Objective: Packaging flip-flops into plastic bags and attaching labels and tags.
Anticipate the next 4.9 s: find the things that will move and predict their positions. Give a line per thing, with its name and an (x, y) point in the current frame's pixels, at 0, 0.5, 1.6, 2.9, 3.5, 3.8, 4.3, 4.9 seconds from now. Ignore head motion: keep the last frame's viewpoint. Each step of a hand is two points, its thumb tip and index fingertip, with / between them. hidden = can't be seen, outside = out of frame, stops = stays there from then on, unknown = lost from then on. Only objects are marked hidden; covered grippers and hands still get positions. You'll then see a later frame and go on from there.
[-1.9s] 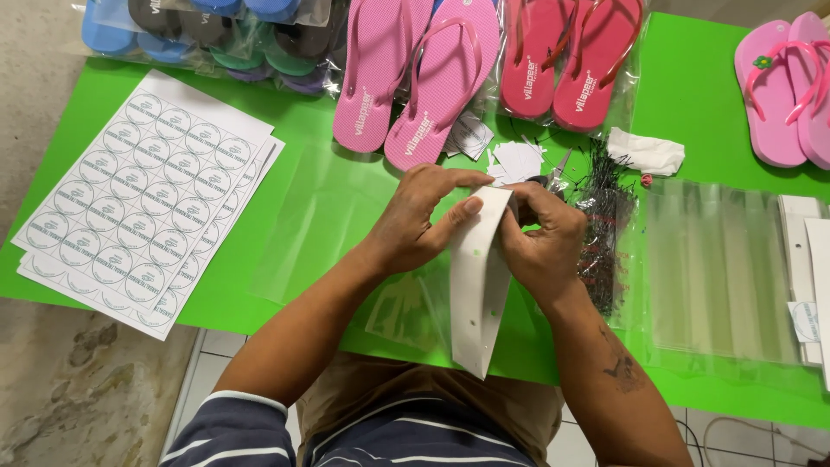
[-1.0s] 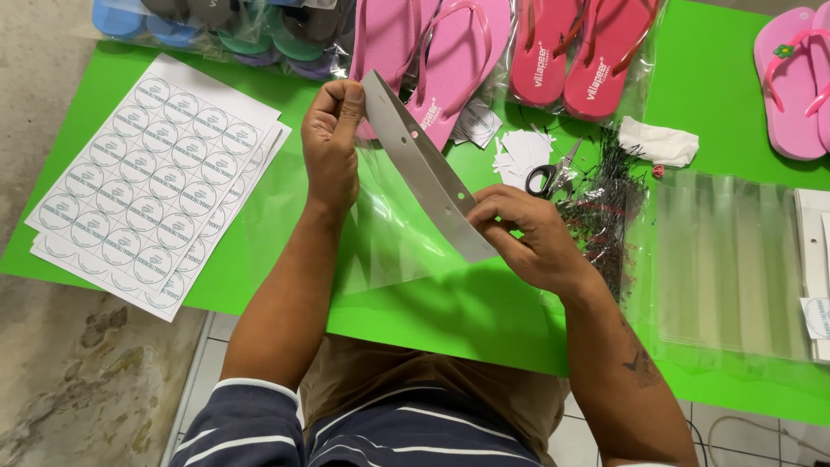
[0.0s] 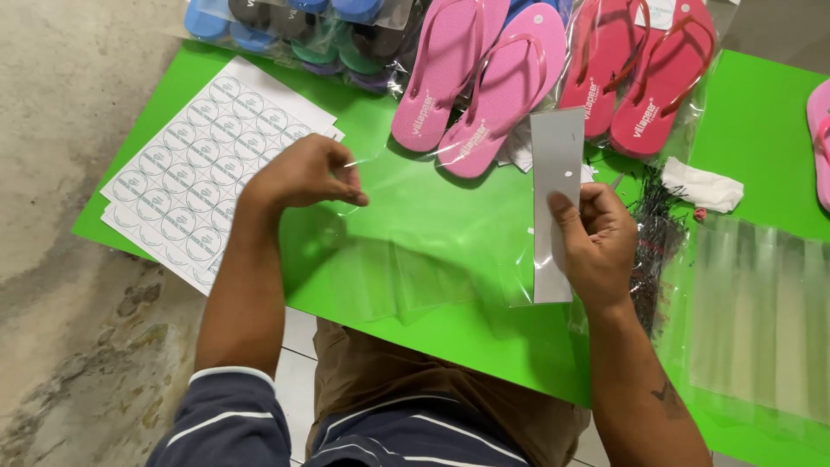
clear plastic bag with white header card: (434, 227) (376, 240) stops
pair of pink flip-flops with white logo: (477, 80) (477, 80) (477, 80) (514, 47) (589, 65) (591, 96) (564, 111) (568, 111)
left hand: (360, 206)/(354, 194) (307, 141)/(274, 104) (392, 130)/(356, 109) (462, 111)/(450, 109) (508, 155)/(489, 123) (518, 159)/(510, 145) (486, 142)/(471, 137) (489, 143)/(478, 138)
right hand: (556, 199)/(558, 201) (492, 231)/(504, 244) (447, 270)/(460, 232) (520, 123)/(527, 135) (553, 175)/(551, 167) (555, 196)/(555, 189) (547, 195)/(547, 193) (533, 197)/(535, 195)

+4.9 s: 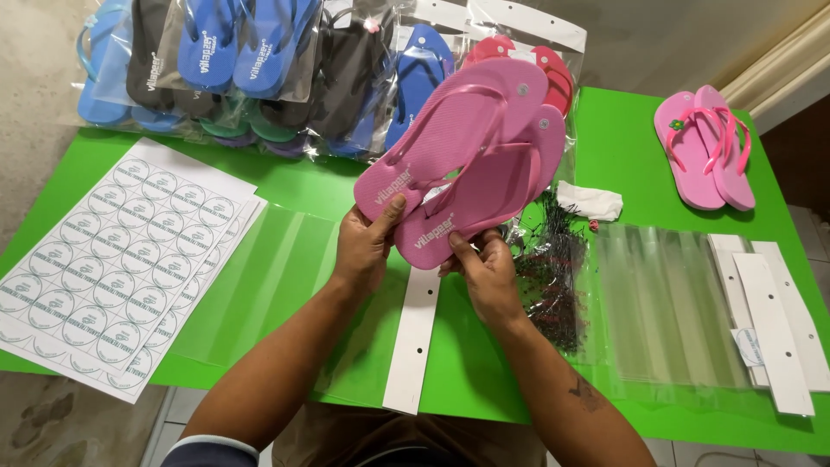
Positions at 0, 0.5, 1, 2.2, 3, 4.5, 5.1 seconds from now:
clear plastic bag with white header card: (318, 301) (318, 301) (318, 301) (310, 302) (306, 318) (376, 297) (376, 300)
pair of pink flip-flops with white logo: (467, 158) (470, 162) (485, 247) (583, 364) (540, 333) (401, 294) (379, 271)
left hand: (403, 195)/(394, 191) (424, 212)/(407, 197) (425, 263)/(423, 235) (413, 324)/(400, 261) (408, 329)/(418, 274) (463, 332)/(478, 294) (500, 347)/(506, 324)
right hand: (453, 238)/(455, 234) (494, 224)/(480, 216) (575, 222)/(555, 232) (668, 356)/(651, 330) (596, 302)/(588, 303) (482, 344)/(493, 291) (445, 307)/(448, 274)

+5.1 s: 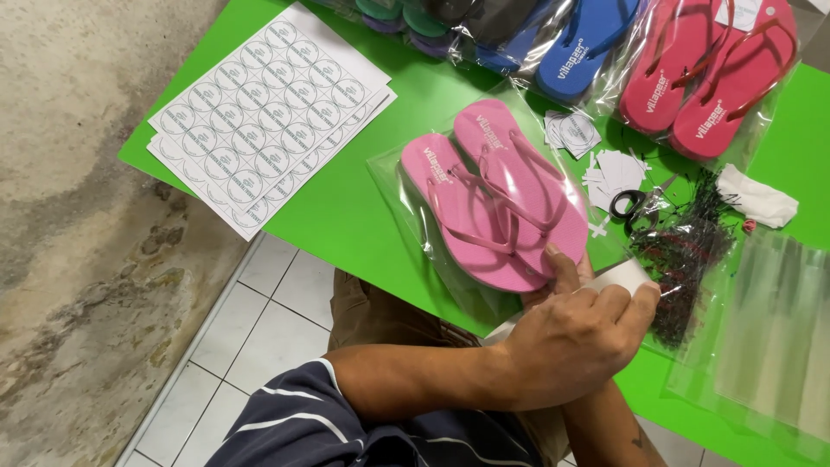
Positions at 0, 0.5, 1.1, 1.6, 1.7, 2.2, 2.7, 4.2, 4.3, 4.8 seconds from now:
clear plastic bag with white header card: (499, 218) (506, 205) (510, 208) (506, 202) (504, 201) (501, 198) (502, 186) (472, 189) (472, 190) (470, 198)
pair of pink flip-flops with white logo: (495, 197) (486, 181) (489, 187) (485, 188) (484, 188) (481, 183) (481, 172) (454, 174) (454, 175) (452, 183)
left hand: (631, 302)/(645, 281) (426, 119)/(420, 116) (432, 130)/(424, 127) (405, 128)/(399, 114) (404, 133)/(400, 117) (399, 134)/(396, 126) (396, 131)/(395, 136) (554, 292)/(550, 314) (555, 306)/(553, 308) (456, 176)/(448, 151)
right hand: (554, 252)/(564, 223) (556, 206)/(556, 190) (560, 201)/(566, 228) (608, 209)/(584, 216) (609, 239)/(578, 233) (539, 272)/(553, 213) (549, 270)/(565, 202) (515, 246)/(530, 226) (514, 250)/(530, 220) (515, 242)/(520, 230)

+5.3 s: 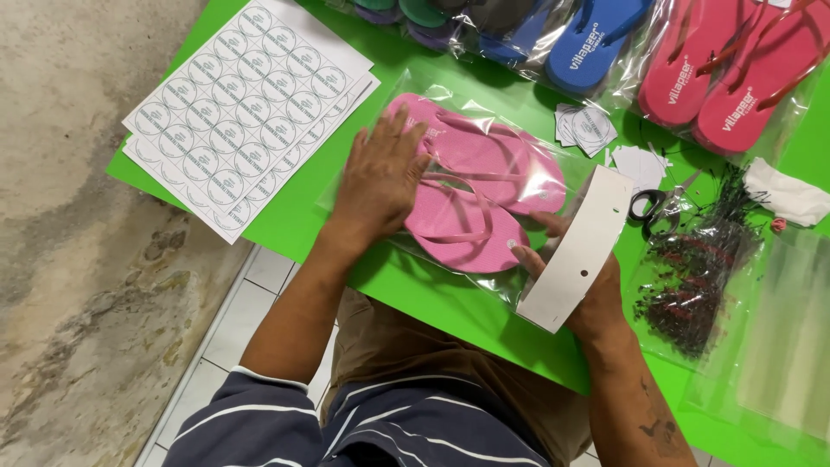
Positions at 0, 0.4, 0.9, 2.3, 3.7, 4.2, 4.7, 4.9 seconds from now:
small square paper label with round logo: hidden hidden hidden hidden (723, 231) (679, 240) (600, 256) (548, 229)
left hand: (433, 157)/(425, 125) (428, 162)/(402, 124) (467, 142)/(448, 98) (627, 121)/(602, 117) (695, 250)/(683, 250) (556, 273)/(562, 268) (566, 347)/(566, 328) (558, 347)/(560, 323)
right hand: (517, 256)/(538, 217) (518, 265)/(545, 211) (728, 255)/(743, 236) (763, 225)/(763, 224) (773, 225)/(724, 248) (705, 237)/(699, 246) (604, 255)/(598, 264) (585, 239)/(575, 254)

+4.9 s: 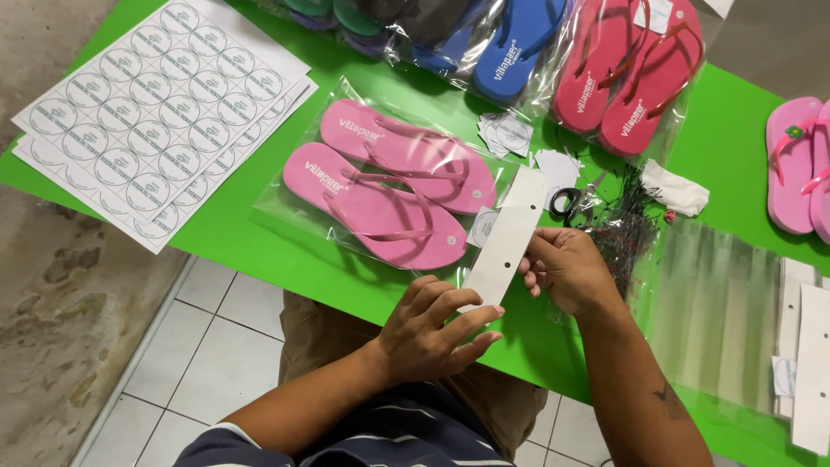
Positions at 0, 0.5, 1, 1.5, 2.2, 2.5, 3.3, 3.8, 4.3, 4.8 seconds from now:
clear plastic bag with white header card: (405, 195) (396, 192) (395, 199) (410, 207) (412, 239) (424, 251) (408, 252) (442, 233) (456, 243) (455, 242)
pair of pink flip-flops with white logo: (389, 182) (389, 182) (389, 182) (389, 182) (387, 235) (396, 251) (388, 262) (430, 247) (445, 261) (446, 257)
small square paper label with round logo: (485, 228) (460, 212) (457, 213) (457, 213) (460, 223) (461, 228) (438, 209) (459, 179) (469, 190) (467, 187)
left hand: (497, 334)/(498, 312) (492, 337)/(485, 318) (414, 252)/(407, 234) (276, 189)/(265, 205) (285, 188)/(278, 198) (293, 186)/(266, 188) (429, 136)/(416, 133) (424, 107)/(415, 111) (448, 141)/(432, 130) (443, 117)/(436, 124)
right hand: (518, 236)/(510, 250) (481, 217)/(498, 226) (569, 209)/(538, 221) (526, 212)/(525, 234) (504, 175)/(516, 177) (496, 177)/(505, 167) (485, 196)/(494, 199) (551, 162)/(552, 167) (562, 153)/(560, 163) (567, 154)/(560, 163)

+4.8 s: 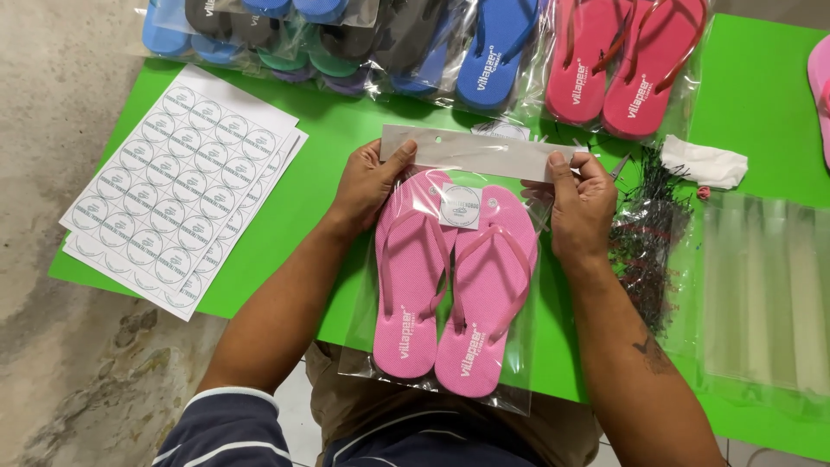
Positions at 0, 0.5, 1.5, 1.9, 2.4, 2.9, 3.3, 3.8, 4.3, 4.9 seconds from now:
clear plastic bag with white header card: (454, 266) (452, 258) (513, 201) (620, 57) outside outside stops
pair of pink flip-flops with white logo: (453, 279) (448, 273) (512, 226) (611, 74) outside outside stops
small square paper label with round logo: (459, 206) (452, 197) (512, 136) outside outside outside hidden hidden hidden hidden
pair of pink flip-flops with green flower: (821, 97) (821, 97) (821, 97) (821, 97) (821, 97) (821, 97) (821, 97) (821, 97) outside (597, 128)
left hand: (422, 142)/(417, 149) (403, 139)/(400, 146) (439, 225)/(446, 198) (510, 150)/(503, 82) (469, 149)/(463, 119) (507, 167)/(473, 126) (534, 185)/(507, 136) (536, 178)/(512, 136) (534, 178)/(511, 144) (453, 125)/(466, 125)
right hand: (558, 153)/(554, 163) (562, 156)/(530, 171) (575, 322)/(577, 252) (635, 176)/(641, 127) (621, 45)/(630, 42) (694, 200)/(686, 199) (675, 196)/(655, 211) (806, 105)/outside outside (624, 152)/(639, 101)

